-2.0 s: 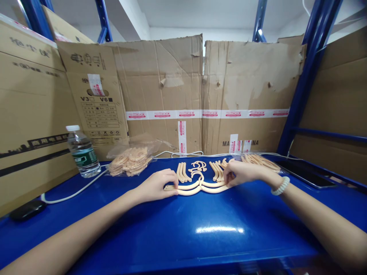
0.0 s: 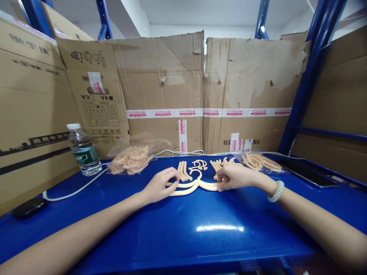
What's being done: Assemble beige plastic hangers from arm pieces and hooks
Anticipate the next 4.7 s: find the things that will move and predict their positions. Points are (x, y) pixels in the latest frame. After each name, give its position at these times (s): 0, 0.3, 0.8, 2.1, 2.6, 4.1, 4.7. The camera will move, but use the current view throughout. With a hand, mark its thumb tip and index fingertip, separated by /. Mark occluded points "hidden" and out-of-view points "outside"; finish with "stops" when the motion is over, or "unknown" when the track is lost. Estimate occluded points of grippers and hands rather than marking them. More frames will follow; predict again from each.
beige plastic hanger hook: (196, 163) (196, 163) (196, 163) (196, 163) (196, 163) (196, 160) (205, 144)
left hand: (177, 181)/(180, 183) (171, 172)/(178, 176) (167, 175)/(180, 176) (169, 175)/(181, 178) (170, 175)/(177, 178) (183, 177)/(180, 177) (185, 178)/(175, 168)
right hand: (219, 190)/(221, 184) (215, 180)/(221, 180) (230, 165)/(221, 167) (245, 180)/(243, 184) (220, 162)/(215, 164) (202, 161)/(196, 162) (204, 144)/(203, 144)

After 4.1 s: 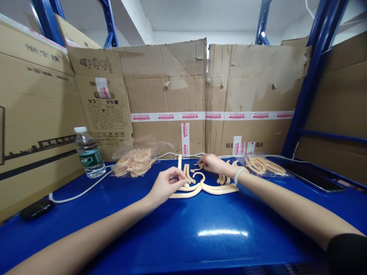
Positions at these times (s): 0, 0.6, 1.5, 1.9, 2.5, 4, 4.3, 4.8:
beige curved hanger arm: (180, 170) (181, 171) (179, 180) (179, 182) (178, 183) (178, 185) (178, 187) (179, 188)
beige plastic hanger hook: (200, 163) (209, 148) (204, 173) (206, 171) (210, 172) (206, 177) stops
left hand: (188, 181)/(185, 180) (190, 181)/(180, 171) (199, 192)/(190, 187) (199, 194)/(196, 188) (199, 194)/(194, 190) (201, 199)/(195, 193) (202, 200)/(197, 195) (203, 201)/(197, 195)
right hand: (206, 164)/(199, 165) (208, 148)/(207, 147) (208, 185)/(206, 168) (208, 190)/(204, 165) (204, 184)/(209, 183) (199, 196)/(199, 194) stops

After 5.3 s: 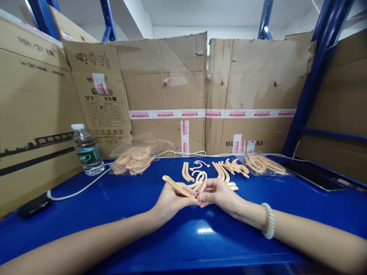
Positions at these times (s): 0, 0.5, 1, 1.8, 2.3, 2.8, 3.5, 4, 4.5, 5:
beige curved hanger arm: (178, 188) (177, 182) (178, 181) (174, 178) (174, 178) (174, 178) (174, 178) (176, 179) (176, 182) (178, 187)
beige plastic hanger hook: (203, 180) (204, 178) (198, 172) (192, 170) (192, 169) (192, 169) (192, 170) (191, 172) (185, 185) (186, 184)
beige curved hanger arm: (226, 172) (226, 172) hidden hidden (226, 175) (224, 172) (212, 165) (206, 167) (211, 174) (208, 177)
left hand: (201, 202)/(196, 196) (198, 197)/(195, 191) (199, 193)/(191, 191) (194, 187)/(188, 185) (195, 188)/(188, 185) (194, 187)/(188, 184) (195, 190)/(188, 185) (198, 194)/(190, 187) (199, 200)/(194, 194) (200, 204)/(195, 197)
right hand: (195, 199)/(200, 196) (195, 194)/(199, 193) (199, 179)/(197, 179) (217, 177)/(209, 179) (221, 175)/(215, 182) (220, 177)/(217, 184) (219, 157)/(215, 157) (205, 185)/(204, 170) (202, 189)/(202, 180) (202, 194)/(199, 187)

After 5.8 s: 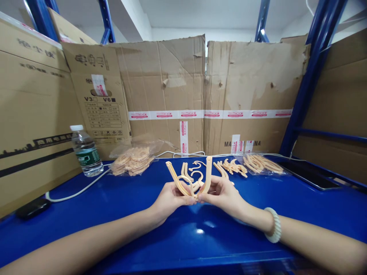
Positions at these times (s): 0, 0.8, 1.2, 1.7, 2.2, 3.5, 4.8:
beige curved hanger arm: (177, 183) (176, 174) (180, 183) (184, 200) (183, 193) (181, 198) (181, 198)
beige plastic hanger hook: (187, 181) (193, 164) (197, 167) (198, 177) (198, 174) stops
beige curved hanger arm: (208, 180) (213, 181) (217, 183) (217, 197) (215, 192) stops
beige curved hanger arm: hidden hidden hidden (222, 169) (222, 169) (217, 168) (213, 167)
beige curved hanger arm: (186, 170) (186, 170) (186, 170) (186, 170) (186, 170) (179, 169) (179, 169)
left hand: (198, 202)/(192, 196) (181, 175)/(178, 173) (173, 184)/(171, 181) (175, 200)/(172, 198) (175, 194)/(171, 193) (178, 187)/(186, 176) (170, 174)/(180, 174)
right hand: (197, 200)/(199, 191) (220, 184)/(222, 180) (227, 185)/(227, 182) (228, 199)/(231, 195) (229, 192)/(223, 185) (229, 176)/(214, 177) (218, 171)/(212, 171)

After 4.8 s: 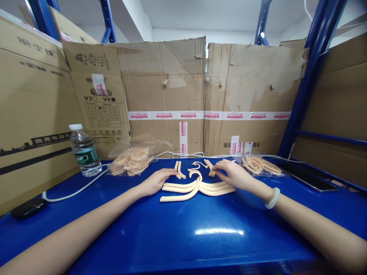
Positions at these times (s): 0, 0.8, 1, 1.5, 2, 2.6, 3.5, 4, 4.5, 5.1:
beige curved hanger arm: (175, 170) (171, 172) (171, 171) (166, 161) (175, 165) (178, 174) (178, 181) (176, 182) stops
beige plastic hanger hook: (200, 163) (197, 162) (196, 163) (194, 155) (199, 150) (197, 171) (202, 170) (203, 167) (204, 171) (197, 176)
left hand: (170, 175)/(179, 175) (170, 176)/(175, 178) (171, 175)/(173, 180) (171, 167)/(173, 167) (181, 174)/(178, 173) (191, 179)/(188, 181) (198, 197)/(190, 190) (197, 193)/(192, 189) (198, 195)/(191, 192) (198, 199)/(191, 193)
right hand: (217, 172)/(212, 172) (197, 167)/(193, 168) (198, 167)/(193, 168) (194, 160)/(192, 162) (194, 150)/(195, 150) (199, 175)/(201, 167) (200, 175)/(202, 178) (197, 181)/(200, 182) (193, 190)/(194, 190) (194, 197)/(194, 195)

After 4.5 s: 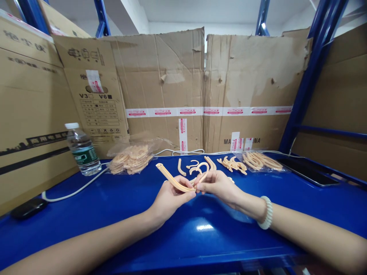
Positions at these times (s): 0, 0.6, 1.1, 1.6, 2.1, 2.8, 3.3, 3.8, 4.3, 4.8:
beige plastic hanger hook: (204, 168) (197, 173) (197, 172) (197, 173) (200, 173) (196, 170) (197, 170) (194, 168) (189, 170) (186, 173)
beige curved hanger arm: (213, 164) (213, 164) (213, 164) (213, 164) (213, 164) (213, 166) (212, 164) (215, 155) (199, 168) (201, 164)
left hand: (198, 192)/(191, 189) (198, 196)/(191, 191) (198, 197)/(190, 190) (200, 201)/(192, 195) (198, 197)/(192, 192) (197, 189)/(189, 187) (196, 188)/(189, 187) (194, 187)/(187, 185) (197, 188)/(195, 184) (197, 188)/(193, 187)
right hand: (193, 188)/(194, 187) (194, 195)/(194, 192) (193, 193)/(195, 193) (192, 196)/(196, 194) (191, 193)/(198, 191) (207, 167)/(200, 165) (211, 171)/(206, 175) (213, 153)/(209, 152) (208, 162)/(205, 167) (201, 178)/(202, 164)

